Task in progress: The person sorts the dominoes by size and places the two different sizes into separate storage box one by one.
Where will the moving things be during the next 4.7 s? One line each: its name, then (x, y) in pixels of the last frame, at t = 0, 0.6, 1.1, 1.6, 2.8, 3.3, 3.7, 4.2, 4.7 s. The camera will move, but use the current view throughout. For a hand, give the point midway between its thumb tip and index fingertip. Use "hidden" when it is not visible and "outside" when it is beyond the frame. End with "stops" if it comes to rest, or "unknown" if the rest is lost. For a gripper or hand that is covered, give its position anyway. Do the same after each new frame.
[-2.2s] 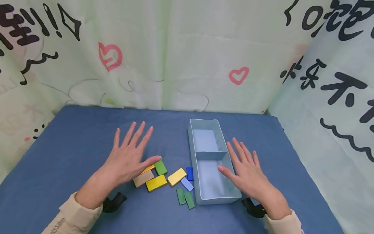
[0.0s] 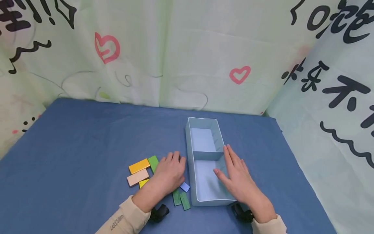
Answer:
left hand: (188, 167) (191, 163) (195, 159) (211, 164) (214, 167) (214, 168) (212, 166) (196, 166) (193, 170)

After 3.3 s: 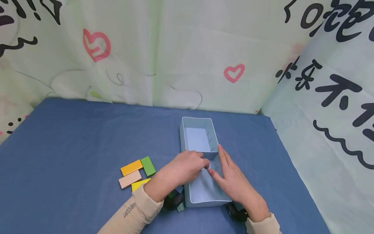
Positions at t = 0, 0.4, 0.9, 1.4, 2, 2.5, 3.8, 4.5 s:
left hand: (208, 168) (205, 166) (189, 167) (186, 170) (184, 173) (186, 186) (190, 190) (183, 178)

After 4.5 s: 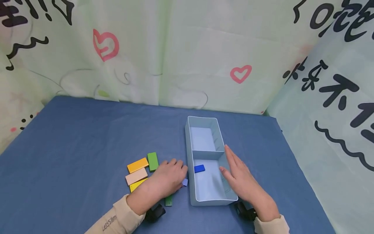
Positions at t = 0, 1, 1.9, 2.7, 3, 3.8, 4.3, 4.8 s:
small light blue domino: (185, 182) (184, 171) hidden (211, 170) (212, 175) (205, 179) (201, 181) hidden
left hand: (188, 177) (189, 169) (189, 160) (216, 170) (217, 173) (211, 173) (212, 170) (213, 175)

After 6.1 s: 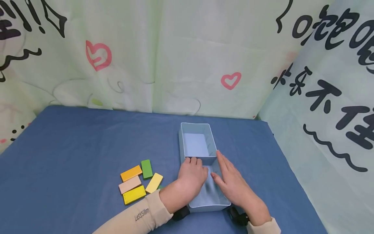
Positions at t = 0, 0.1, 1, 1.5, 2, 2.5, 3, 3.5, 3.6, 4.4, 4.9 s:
small green domino: hidden hidden (164, 191) (164, 191) hidden hidden hidden hidden hidden (177, 172) (181, 169)
left hand: (206, 175) (206, 175) (183, 158) (180, 178) (180, 187) (182, 186) (180, 187) (181, 184) (181, 184) (183, 172) (188, 169)

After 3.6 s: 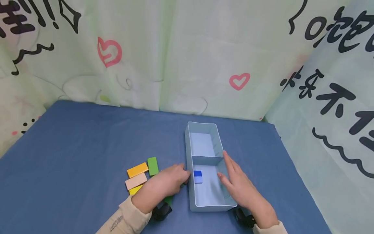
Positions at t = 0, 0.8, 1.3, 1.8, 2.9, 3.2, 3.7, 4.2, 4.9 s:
small green domino: hidden (184, 171) (189, 168) (202, 176) hidden hidden hidden hidden hidden
left hand: (187, 184) (189, 171) (194, 168) (207, 175) (215, 189) (213, 191) (214, 189) (213, 177) (212, 180)

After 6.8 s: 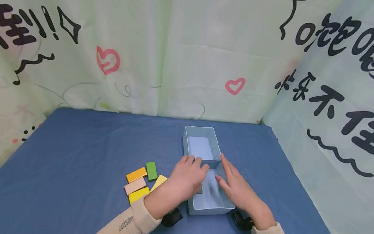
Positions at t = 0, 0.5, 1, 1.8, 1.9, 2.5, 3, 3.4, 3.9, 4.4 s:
left hand: (207, 175) (196, 169) (183, 170) (179, 194) (179, 196) (179, 203) (180, 196) (182, 195) stops

